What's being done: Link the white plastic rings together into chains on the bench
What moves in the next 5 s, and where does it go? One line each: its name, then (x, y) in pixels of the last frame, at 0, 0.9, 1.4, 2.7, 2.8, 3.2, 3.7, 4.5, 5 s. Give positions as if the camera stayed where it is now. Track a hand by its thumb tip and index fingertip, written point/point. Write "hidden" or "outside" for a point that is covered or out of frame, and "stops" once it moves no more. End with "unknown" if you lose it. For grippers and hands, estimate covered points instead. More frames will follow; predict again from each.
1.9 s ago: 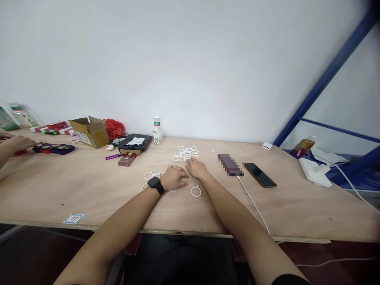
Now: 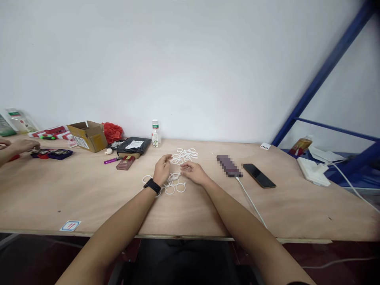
left hand: (170, 160)/(173, 155) (180, 167)/(181, 165) (182, 167)/(183, 170) (186, 178)/(180, 180) (184, 176)/(177, 179) (181, 173)/(178, 173) (180, 171)/(179, 165) (182, 166)/(182, 167) (181, 166)/(182, 165)
right hand: (182, 170)/(182, 165) (184, 167)/(184, 157) (182, 169)/(181, 167) (181, 169)/(179, 166) (182, 168)/(180, 164) (187, 168)/(185, 167) (187, 163)/(185, 159) (181, 165)/(185, 164) (180, 167)/(181, 164)

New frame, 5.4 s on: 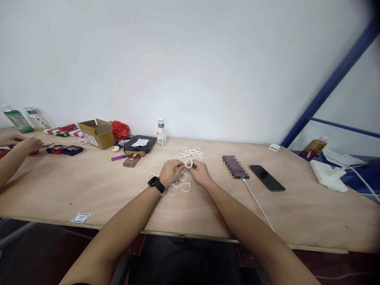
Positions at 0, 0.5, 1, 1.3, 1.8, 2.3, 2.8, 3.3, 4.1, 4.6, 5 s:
white plastic ring: (189, 163) (184, 175) hidden hidden hidden hidden hidden hidden hidden hidden hidden
white plastic ring: hidden (184, 160) (183, 166) (185, 165) (183, 167) (185, 172) (185, 172) hidden hidden hidden hidden
white plastic ring: hidden hidden hidden hidden hidden (199, 155) (198, 160) (190, 166) (188, 165) (187, 166) (184, 174)
left hand: (185, 165)/(186, 166) (178, 162)/(179, 164) (182, 167)/(180, 169) (183, 169)/(182, 168) (184, 168)/(180, 172) (180, 170)/(179, 172) (181, 170)/(183, 167) (188, 166)/(190, 164) (185, 163)/(185, 165) (188, 165)/(187, 167) (179, 164)/(179, 165)
right hand: (186, 166)/(186, 166) (188, 167)/(184, 164) (189, 168)/(183, 163) (187, 167)/(184, 161) (186, 168)/(180, 163) (199, 161)/(200, 152) (199, 162)/(197, 156) (191, 172)/(188, 161) (197, 168)/(195, 160) (189, 167)/(185, 163) (203, 166)/(200, 162)

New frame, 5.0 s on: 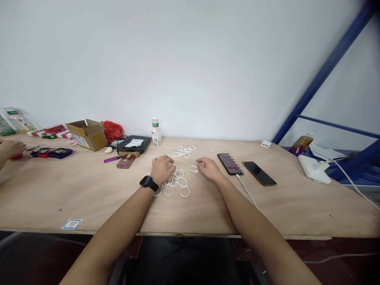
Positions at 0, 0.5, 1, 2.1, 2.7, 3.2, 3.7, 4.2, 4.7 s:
white plastic ring: (194, 169) (191, 167) (183, 163) hidden hidden hidden hidden hidden hidden
white plastic ring: (187, 156) (187, 156) (187, 156) (186, 158) (185, 166) (184, 169) (181, 174) hidden hidden
left hand: (174, 164)/(174, 164) (178, 166)/(177, 166) (186, 167)/(185, 171) (187, 175)/(183, 173) (183, 166)/(185, 164) (184, 167)/(184, 168) (178, 163)/(179, 163) (183, 167)/(182, 170) (183, 169)/(179, 172)
right hand: (198, 165)/(195, 161) (195, 169)/(196, 170) (185, 167)/(186, 168) (189, 161)/(187, 159) (186, 170)/(184, 163) (186, 165)/(186, 166) (188, 171)/(185, 170) (185, 168)/(184, 170) (185, 168)/(183, 171)

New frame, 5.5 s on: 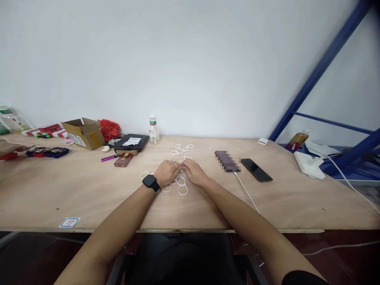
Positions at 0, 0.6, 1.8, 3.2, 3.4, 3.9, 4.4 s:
white plastic ring: (180, 165) (185, 173) hidden hidden hidden hidden hidden
white plastic ring: (188, 158) (187, 160) (181, 163) hidden hidden hidden hidden
left hand: (182, 167)/(179, 171) (179, 166)/(177, 166) (177, 162)/(177, 164) (185, 171)/(180, 170) (185, 171)/(181, 171) (187, 171)/(187, 171) (186, 170)/(186, 170)
right hand: (182, 166)/(180, 169) (188, 166)/(188, 164) (184, 167)/(182, 167) (191, 160)/(190, 158) (198, 163)/(198, 163) (185, 161)/(183, 164) (185, 166)/(185, 162)

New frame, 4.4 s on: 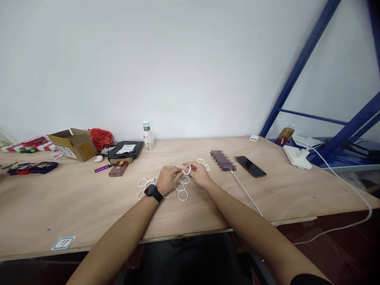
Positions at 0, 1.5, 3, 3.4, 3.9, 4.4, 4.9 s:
white plastic ring: (201, 162) (194, 164) (183, 172) (182, 170) hidden hidden hidden
white plastic ring: hidden hidden (192, 164) (191, 165) (191, 166) (182, 168) (181, 168)
left hand: (184, 172)/(184, 173) (176, 170)/(177, 169) (183, 173)/(180, 176) (179, 170)/(177, 175) (179, 171)/(181, 167) (182, 171)/(182, 167) (183, 172)/(186, 168)
right hand: (183, 169)/(182, 165) (195, 164)/(192, 159) (185, 170)/(180, 169) (185, 168)/(180, 164) (191, 170)/(189, 168) (184, 169)/(183, 168) (184, 170)/(183, 169)

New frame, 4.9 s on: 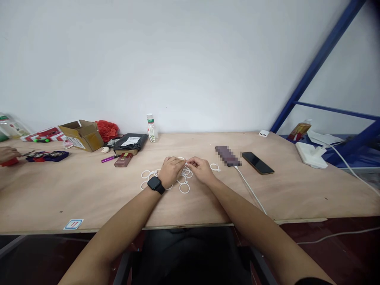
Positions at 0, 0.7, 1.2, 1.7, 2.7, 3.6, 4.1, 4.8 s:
white plastic ring: (214, 167) (214, 167) (214, 167) (200, 157) (185, 166) hidden hidden hidden
left hand: (185, 166)/(188, 162) (182, 163)/(185, 161) (183, 166)/(184, 163) (185, 168)/(186, 162) (186, 167)/(185, 168) (180, 163)/(181, 161) (181, 163)/(181, 162) (167, 155)/(161, 155)
right hand: (186, 164)/(185, 163) (187, 163)/(185, 161) (214, 167)/(212, 164) (200, 159)/(201, 160) (186, 165)/(185, 166) (194, 162)/(190, 158) (196, 167)/(195, 165) (199, 156)/(198, 157)

